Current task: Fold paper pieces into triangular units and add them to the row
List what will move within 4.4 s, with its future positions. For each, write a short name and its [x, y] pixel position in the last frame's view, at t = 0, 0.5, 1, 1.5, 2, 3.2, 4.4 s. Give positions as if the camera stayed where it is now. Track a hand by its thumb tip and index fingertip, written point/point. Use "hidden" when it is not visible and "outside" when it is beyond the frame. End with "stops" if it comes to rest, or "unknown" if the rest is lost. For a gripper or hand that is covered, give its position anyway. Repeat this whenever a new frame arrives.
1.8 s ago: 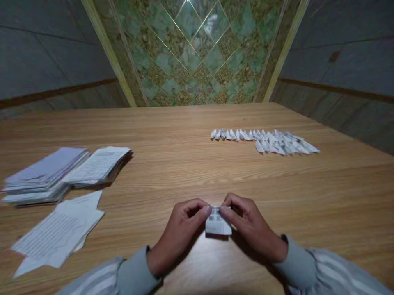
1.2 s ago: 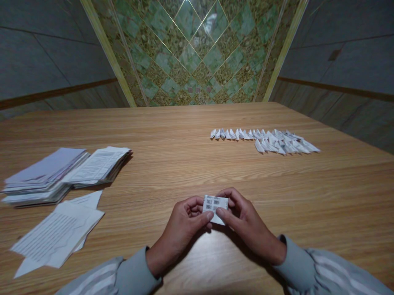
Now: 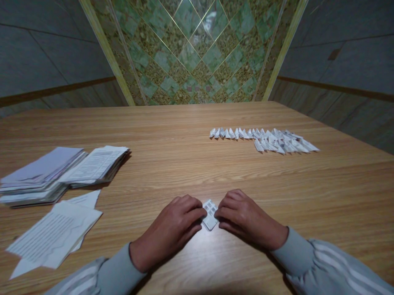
folded printed white paper: [210, 215] [209, 213] [210, 215] [209, 215] [210, 215] [207, 215] [215, 222]
left hand: [202, 222]/[208, 218] [205, 219]/[202, 217] [201, 209]/[200, 213] [201, 208]/[199, 212] [201, 208]/[199, 211] [203, 210]/[203, 209] [212, 219]/[213, 222]
right hand: [217, 223]/[217, 221] [214, 217]/[218, 218] [218, 206]/[220, 213] [214, 206]/[218, 208] [214, 205]/[219, 208] [212, 217]/[210, 217] [211, 207]/[219, 218]

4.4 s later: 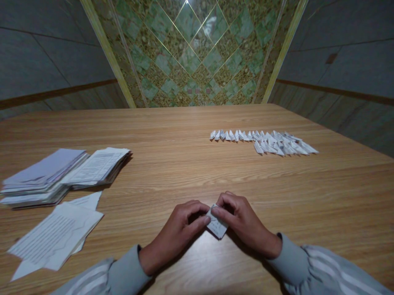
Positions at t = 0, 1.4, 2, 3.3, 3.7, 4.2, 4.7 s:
folded printed white paper: [216, 223] [213, 211] [211, 212] [211, 205] stops
left hand: [212, 220]/[214, 224] [210, 213]/[208, 212] [205, 217]/[205, 217] [205, 209]/[203, 210] [204, 205]/[201, 209] [202, 207]/[199, 209] [210, 214]/[213, 206]
right hand: [212, 209]/[219, 219] [210, 218]/[215, 220] [214, 210]/[218, 214] [216, 208]/[217, 211] [219, 206]/[220, 211] [219, 206]/[222, 209] [215, 206]/[210, 205]

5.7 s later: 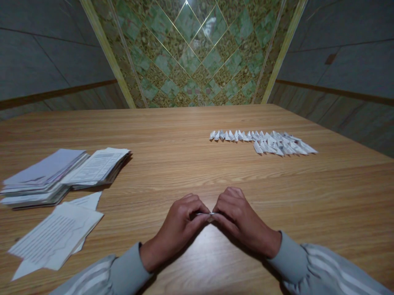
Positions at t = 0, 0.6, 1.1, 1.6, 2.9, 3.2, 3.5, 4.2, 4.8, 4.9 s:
folded printed white paper: [211, 215] [211, 217] [209, 207] [208, 207] [210, 214] [207, 211] [208, 207] stops
left hand: [212, 215]/[210, 221] [209, 214]/[211, 219] [209, 210]/[209, 203] [210, 209]/[207, 214] [212, 215]/[209, 202] [209, 215]/[205, 203] [207, 210]/[206, 211] [204, 209]/[204, 212] [212, 211]/[204, 210] [207, 206]/[205, 207]
right hand: [210, 213]/[217, 219] [212, 215]/[214, 221] [218, 204]/[222, 215] [217, 202]/[218, 212] [216, 213]/[208, 208] [216, 215]/[206, 209] [214, 209]/[206, 209] [209, 221]/[214, 192] [219, 212]/[212, 216] [219, 212]/[212, 216]

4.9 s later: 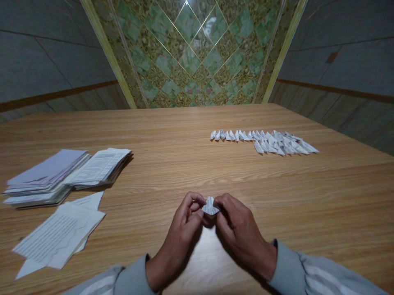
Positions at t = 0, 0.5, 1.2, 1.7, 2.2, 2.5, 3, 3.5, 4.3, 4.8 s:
folded printed white paper: [211, 207] [211, 209] [208, 209] [211, 210] [214, 205] [210, 207] [209, 209] [213, 215] [213, 207] [218, 217]
left hand: [208, 205]/[206, 207] [214, 215]/[212, 204] [208, 210]/[205, 210] [211, 213]/[210, 212] [217, 214]/[209, 203] [213, 212]/[211, 201] [208, 206]/[204, 209] [210, 210]/[206, 209] [205, 203]/[208, 202] [220, 218]/[214, 209]
right hand: [220, 212]/[213, 216] [217, 213]/[214, 208] [210, 219]/[212, 204] [217, 215]/[214, 210] [217, 211]/[215, 205] [214, 214]/[213, 207] [214, 218]/[213, 211] [209, 214]/[213, 210] [217, 215]/[212, 198] [221, 210]/[219, 212]

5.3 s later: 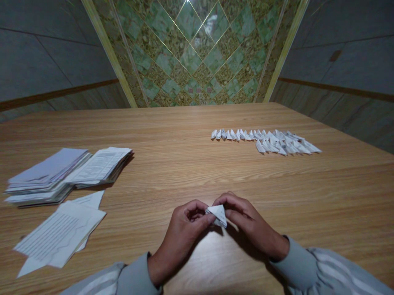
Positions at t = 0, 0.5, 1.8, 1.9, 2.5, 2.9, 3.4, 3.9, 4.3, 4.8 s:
right hand: [221, 210]/[215, 216] [214, 211]/[216, 217] [216, 204]/[221, 216] [217, 203]/[221, 215] [219, 201]/[224, 214] [219, 204]/[223, 214] [215, 209]/[219, 218] [216, 206]/[220, 214] [221, 199]/[219, 212] [215, 211]/[220, 214]

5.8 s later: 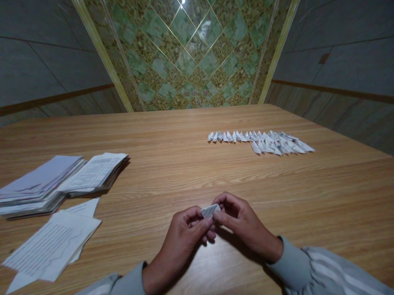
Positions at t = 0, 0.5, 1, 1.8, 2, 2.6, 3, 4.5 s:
folded printed white paper: [211, 212] [214, 217] [214, 208] [213, 221] [212, 219] [209, 199] [207, 207] [213, 211]
left hand: [217, 217]/[213, 227] [218, 220]/[213, 232] [215, 216]/[212, 225] [214, 214]/[214, 218] [210, 212]/[211, 219] [195, 196]/[188, 198] [198, 201]/[194, 203] [214, 217]/[202, 205]
right hand: [212, 213]/[215, 213] [215, 208]/[217, 215] [220, 198]/[217, 206] [212, 212]/[215, 218] [212, 210]/[216, 218] [228, 192]/[228, 199] [213, 217]/[216, 219] [212, 212]/[220, 224]

